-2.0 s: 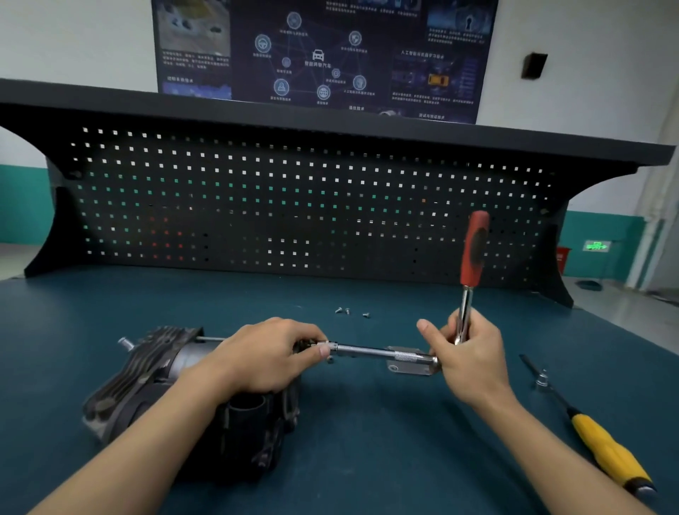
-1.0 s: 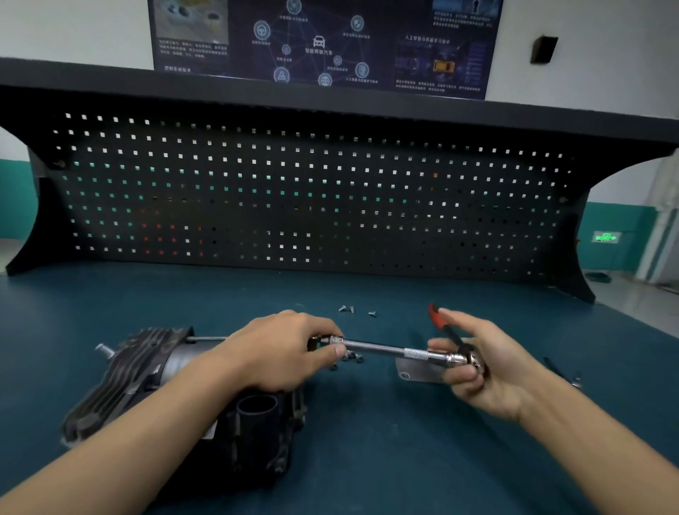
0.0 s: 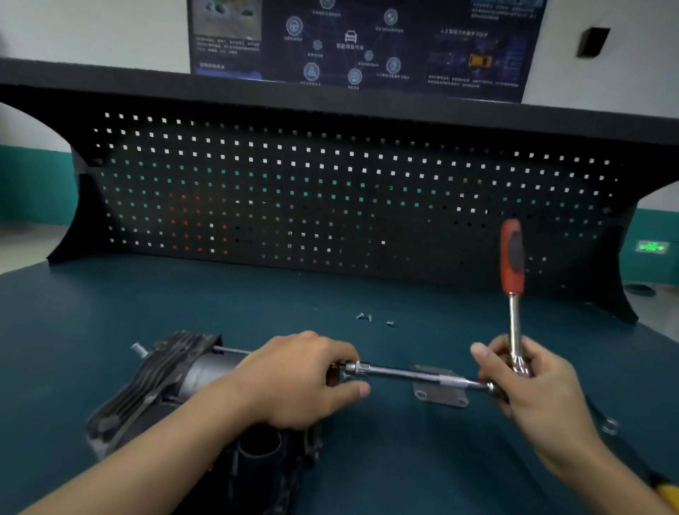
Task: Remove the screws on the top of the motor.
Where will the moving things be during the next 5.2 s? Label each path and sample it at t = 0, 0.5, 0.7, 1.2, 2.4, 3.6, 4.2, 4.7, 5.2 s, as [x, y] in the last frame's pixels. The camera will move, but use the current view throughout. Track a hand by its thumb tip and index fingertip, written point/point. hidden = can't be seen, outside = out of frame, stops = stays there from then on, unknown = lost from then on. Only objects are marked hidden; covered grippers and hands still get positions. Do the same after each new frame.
red-handled ratchet wrench with extension bar: [515, 316] [534, 332] [535, 330] [518, 323] [545, 343] [500, 364] [526, 331] [518, 329] [511, 339]
left hand: [371, 383]/[351, 369] [368, 365]/[351, 376] [366, 365]/[349, 376] [366, 364]/[351, 378] [369, 383]/[349, 385] [369, 384]/[351, 382] stops
right hand: [475, 351]/[485, 366] [473, 363]/[496, 384] [473, 360]/[498, 379] [488, 330]/[489, 372] [472, 375]/[496, 383] [474, 359]/[480, 384] [473, 358]/[489, 374] [473, 342]/[485, 373] [477, 346]/[481, 373]

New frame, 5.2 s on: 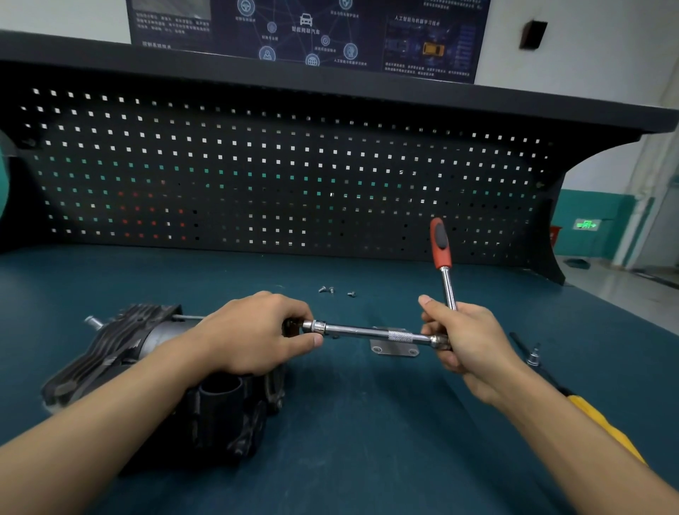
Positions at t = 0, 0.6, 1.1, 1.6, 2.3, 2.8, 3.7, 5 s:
red-handled ratchet wrench with extension bar: [448, 287] [448, 287] [447, 287] [445, 291] [456, 278] [471, 289] [442, 300] [464, 267]
right hand: [420, 296]/[424, 319] [419, 297]/[423, 320] [419, 297]/[423, 320] [417, 299]/[424, 322] [411, 301]/[430, 319] [413, 308]/[424, 322] [411, 311]/[420, 324] [417, 287]/[420, 311]

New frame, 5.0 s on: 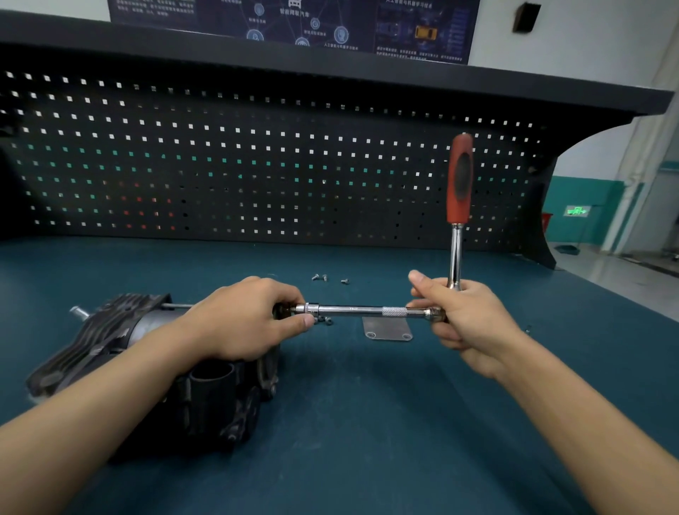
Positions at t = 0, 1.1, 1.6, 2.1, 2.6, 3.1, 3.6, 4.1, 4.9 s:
red-handled ratchet wrench with extension bar: [456, 250] [461, 263] [469, 290] [462, 260] [430, 283] [451, 257] [472, 306] [433, 270] [442, 254]
right hand: [410, 271]/[413, 295] [409, 313]/[416, 315] [404, 325]/[409, 311] [418, 269]/[417, 318] [431, 277]/[436, 314] [437, 308]/[417, 298] [427, 325]/[415, 305] [429, 278]/[426, 304] [435, 303]/[420, 291]

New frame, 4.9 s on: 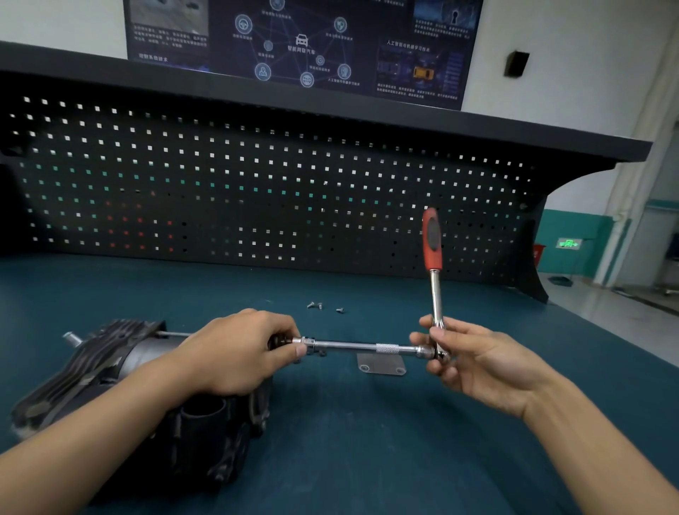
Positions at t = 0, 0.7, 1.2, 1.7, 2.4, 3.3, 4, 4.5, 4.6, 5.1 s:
red-handled ratchet wrench with extension bar: [436, 291] [462, 325] [423, 337] [440, 287] [464, 338] [429, 302] [463, 317] [432, 308] [432, 313] [438, 294]
right hand: [429, 340]/[414, 327] [435, 358]/[422, 333] [425, 322]/[404, 331] [431, 340]/[412, 327] [434, 372]/[411, 339] [429, 345]/[411, 332] [420, 361]/[409, 340] [426, 314]/[410, 333] [426, 314]/[410, 333] [425, 330]/[414, 325]

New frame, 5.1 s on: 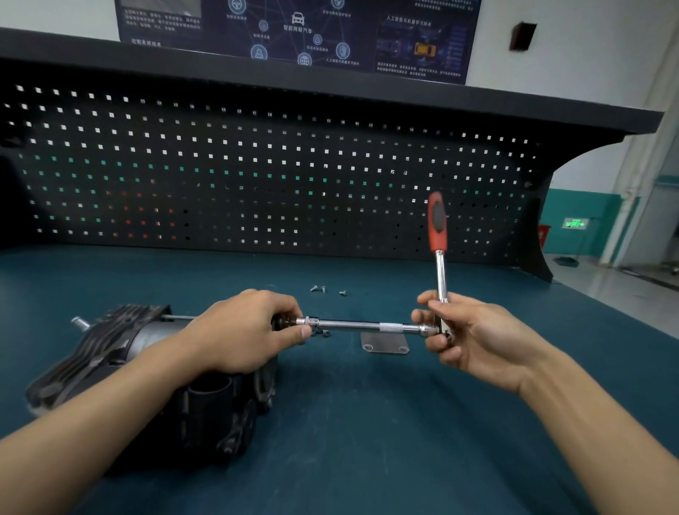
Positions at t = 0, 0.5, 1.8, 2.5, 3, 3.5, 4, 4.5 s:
red-handled ratchet wrench with extension bar: [440, 272] [466, 312] [462, 286] [455, 277] [432, 287] [463, 301] [469, 299] [454, 270]
left hand: [313, 325]/[297, 331] [314, 320]/[306, 335] [315, 324]/[312, 327] [315, 324]/[309, 340] [314, 326]/[310, 334] [313, 320]/[306, 327] [311, 320]/[296, 340] [312, 322]/[302, 339]
right hand: [427, 308]/[416, 303] [427, 338]/[427, 336] [421, 325]/[425, 323] [419, 300]/[402, 313] [420, 305]/[410, 312] [419, 341]/[432, 334] [412, 321]/[410, 318] [420, 293]/[407, 309]

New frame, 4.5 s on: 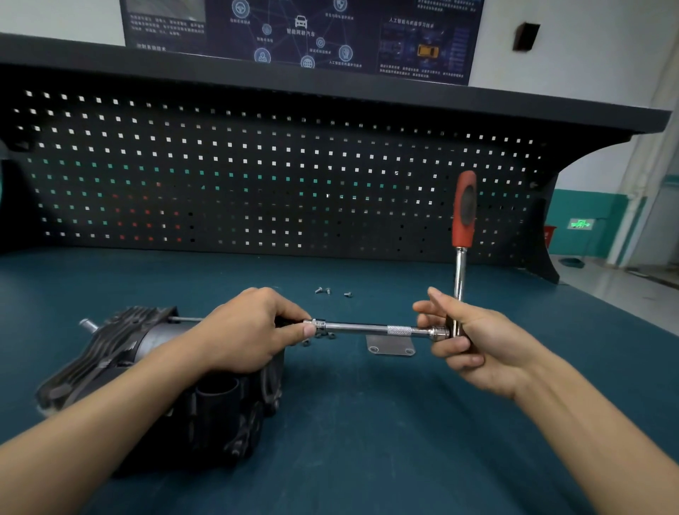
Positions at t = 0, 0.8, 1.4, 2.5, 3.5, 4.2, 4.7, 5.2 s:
red-handled ratchet wrench with extension bar: [460, 271] [462, 268] [474, 293] [470, 289] [457, 267] [460, 266] [476, 305] [473, 272]
left hand: [318, 323]/[308, 341] [319, 329]/[315, 326] [316, 324]/[312, 334] [319, 328]/[316, 327] [316, 327]/[317, 334] [316, 331]/[313, 329] [315, 317]/[305, 336] [316, 321]/[305, 341]
right hand: [426, 295]/[413, 311] [423, 316]/[428, 309] [415, 307]/[409, 324] [423, 328]/[425, 324] [429, 295]/[419, 316] [425, 321]/[429, 306] [430, 339]/[440, 327] [424, 321]/[425, 310]

